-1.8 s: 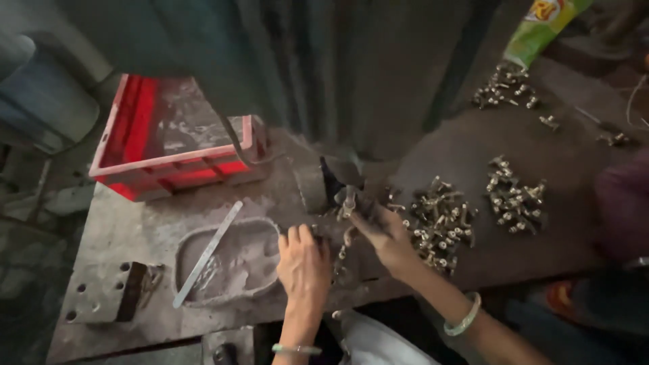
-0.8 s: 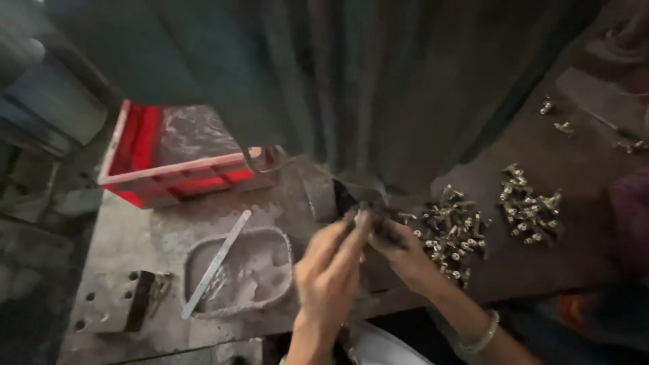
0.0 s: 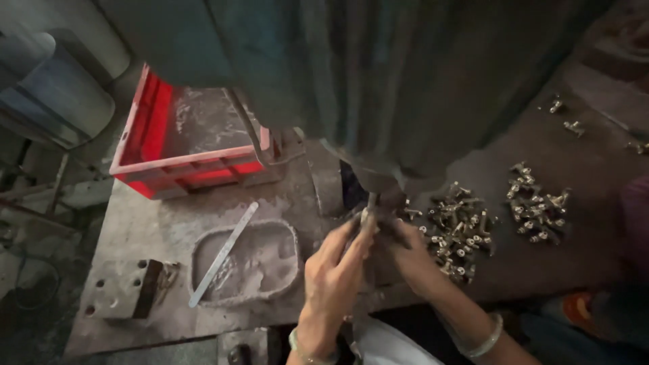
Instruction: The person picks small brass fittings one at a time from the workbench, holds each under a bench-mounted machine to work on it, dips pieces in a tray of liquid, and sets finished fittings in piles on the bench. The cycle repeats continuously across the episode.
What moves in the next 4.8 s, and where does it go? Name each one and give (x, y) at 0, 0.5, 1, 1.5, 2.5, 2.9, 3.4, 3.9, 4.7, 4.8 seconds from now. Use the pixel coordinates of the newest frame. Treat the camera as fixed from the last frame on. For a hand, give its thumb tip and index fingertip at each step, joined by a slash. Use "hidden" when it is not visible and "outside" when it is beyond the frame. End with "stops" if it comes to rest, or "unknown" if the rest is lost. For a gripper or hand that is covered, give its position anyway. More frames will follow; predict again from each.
brass tap fitting: (366, 216) (361, 321) hidden hidden hidden hidden hidden hidden hidden hidden
brass tap fitting: (361, 269) (361, 269) (359, 258) (367, 221) (369, 218) (379, 210) stops
brass tap fitting: hidden hidden hidden hidden (419, 227) (398, 311) (356, 283) (347, 275) stops
left hand: (354, 251)/(364, 223) (351, 322)/(352, 305) (353, 268)/(346, 244) (369, 254)/(365, 233) (410, 249)/(407, 235) (389, 307)/(395, 295) (350, 292)/(350, 262) (403, 299)/(402, 287) (286, 260)/(286, 253) (295, 273)/(294, 265)
right hand: (382, 239)/(376, 232) (397, 325)/(386, 306) (378, 271)/(370, 257) (376, 229)/(370, 226) (372, 234)/(366, 225) (368, 222)/(367, 209) (359, 230)/(370, 224) (345, 211)/(355, 221) (347, 205)/(358, 221) (348, 205)/(355, 217)

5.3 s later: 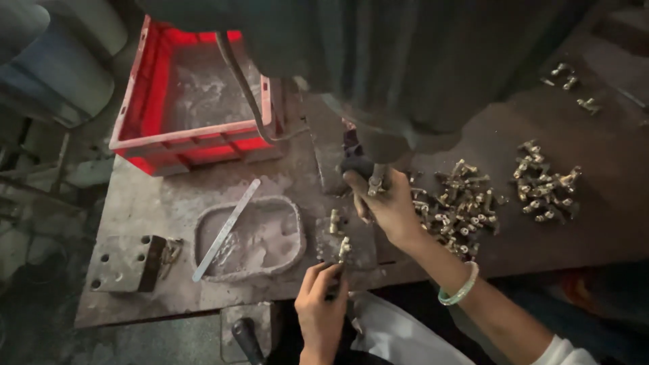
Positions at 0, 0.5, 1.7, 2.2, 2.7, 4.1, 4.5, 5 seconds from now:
brass tap fitting: (334, 222) (334, 222) (335, 246) (340, 252) (342, 262) (337, 231) stops
brass tap fitting: (377, 180) (378, 185) (376, 191) (378, 184) (376, 189) (372, 224) hidden hidden
brass tap fitting: (344, 247) (355, 247) (361, 250) (361, 250) (361, 250) hidden (366, 246) (375, 196)
left hand: (343, 278)/(337, 264) (342, 269)/(344, 248) (343, 253)/(336, 241) (346, 260)/(334, 247) (349, 267)/(338, 248) (357, 247)/(352, 226) (260, 238)/(247, 209) (371, 218)/(364, 193)
right hand: (348, 179)/(357, 192) (351, 179)/(367, 199) (349, 182)/(364, 214) (350, 180)/(359, 199) (348, 181)/(354, 195) (381, 250)/(378, 223) (391, 271)/(378, 261) (378, 219)/(374, 200)

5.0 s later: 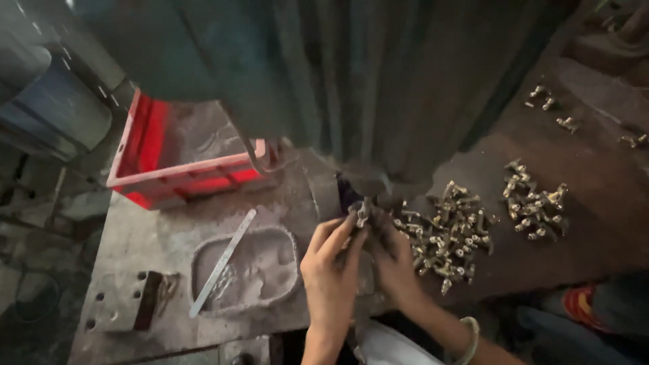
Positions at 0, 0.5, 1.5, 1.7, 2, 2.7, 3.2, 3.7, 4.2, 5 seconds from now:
brass tap fitting: (328, 249) (328, 249) (328, 249) (328, 249) (328, 249) (328, 249) (328, 249) (328, 249) (328, 249) (322, 270)
brass tap fitting: hidden hidden (403, 291) (408, 275) (363, 277) (339, 272) stops
small brass valve plug: hidden hidden hidden hidden hidden hidden (280, 256) (324, 288) hidden hidden
left hand: (360, 235)/(352, 211) (348, 255)/(341, 233) (388, 288)/(391, 272) (385, 285)/(390, 265) (352, 292)/(357, 261) (319, 277)/(325, 260) (275, 258)/(274, 247) (321, 303)/(315, 295) (342, 288)/(333, 285) (322, 275)/(311, 257)
right hand: (368, 235)/(363, 217) (370, 227)/(364, 220) (374, 218)/(362, 205) (382, 215)/(367, 201) (384, 219)/(368, 206) (364, 221)/(355, 217) (364, 219)/(354, 207) (361, 219)/(352, 213) stops

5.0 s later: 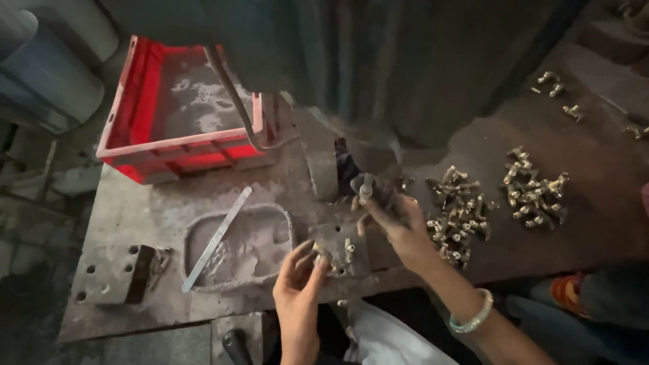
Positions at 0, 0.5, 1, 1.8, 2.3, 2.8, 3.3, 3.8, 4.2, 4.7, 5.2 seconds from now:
brass tap fitting: (323, 253) (340, 219) (323, 216) (318, 239) stops
brass tap fitting: (349, 250) (349, 250) (349, 250) (349, 250) (356, 209) (363, 193) (358, 202) (371, 193) (360, 191) (364, 194) (355, 197)
brass tap fitting: hidden hidden hidden hidden hidden hidden (397, 241) (380, 255) (360, 255) (338, 254) (338, 254)
left hand: (324, 259)/(314, 240) (329, 236)/(303, 203) (323, 230)/(315, 200) (320, 305)/(321, 291) (359, 233)/(350, 208) (379, 247)/(377, 232) (394, 254)/(393, 237) (362, 281)/(374, 253) (369, 249)/(369, 236) (280, 252)/(284, 241) (270, 240)/(270, 232)
right hand: (366, 202)/(358, 196) (370, 204)/(363, 197) (371, 212)/(366, 202) (398, 312)/(384, 290) (370, 229)/(363, 212) (366, 207)/(360, 204) (367, 214)/(358, 207) (377, 205)/(363, 196) (371, 201)/(361, 194) (370, 205)/(360, 200) (363, 206)/(354, 204)

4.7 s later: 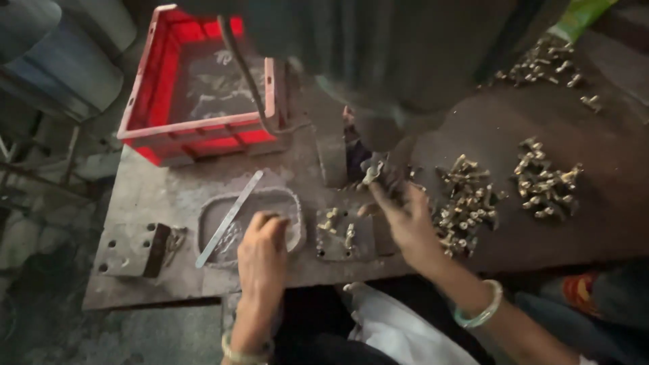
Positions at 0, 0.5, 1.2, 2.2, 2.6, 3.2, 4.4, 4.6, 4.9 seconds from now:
brass tap fitting: (329, 221) (329, 221) (329, 221) (338, 249) (334, 216) stops
brass tap fitting: (371, 174) (363, 178) (363, 174) (368, 171) (364, 172) (343, 229) hidden hidden hidden
brass tap fitting: (350, 236) (350, 236) (350, 236) (350, 236) (350, 236) hidden (363, 188) (369, 178) (371, 175)
small brass valve plug: hidden (287, 218) (336, 252) hidden hidden hidden hidden hidden hidden
left hand: (289, 232)/(293, 221) (281, 222)/(281, 214) (340, 262)/(331, 252) (331, 253)/(320, 234) (328, 227)/(312, 202) (332, 247)/(332, 227) (364, 198)/(358, 175) (364, 194)/(357, 172) (401, 244)/(406, 224)
right hand: (378, 188)/(369, 184) (371, 190)/(363, 188) (371, 186)/(363, 175) (371, 186)/(364, 182) (370, 188)/(362, 175) (384, 264)/(380, 246) (368, 202)/(366, 184) (373, 201)/(369, 191) (375, 191)/(369, 186)

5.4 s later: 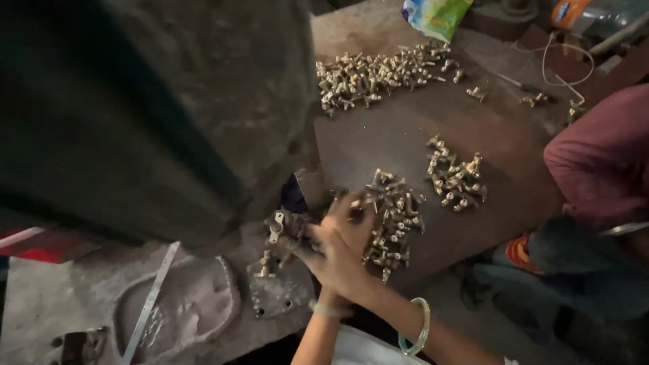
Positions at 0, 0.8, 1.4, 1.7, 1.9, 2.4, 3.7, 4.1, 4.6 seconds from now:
brass tap fitting: (266, 265) (266, 265) (266, 265) (266, 265) (266, 265) (266, 265) (260, 269) (266, 282) (279, 297)
brass tap fitting: (276, 227) (272, 234) (271, 229) (265, 237) (271, 226) stops
left hand: (367, 211)/(361, 196) (313, 270)/(307, 255) (352, 232)/(350, 222) (343, 246)/(344, 233) (304, 318)/(304, 303) (208, 299)/(205, 288) (249, 289)/(232, 280) (257, 295)/(248, 280) (269, 315)/(252, 296)
right hand: (282, 243)/(278, 226) (278, 248)/(276, 235) (277, 237)/(302, 227) (285, 249)/(298, 228) (286, 253)/(284, 236) (276, 243)/(270, 239) (272, 245)/(267, 241) (276, 245)/(271, 242) (279, 244)/(271, 245)

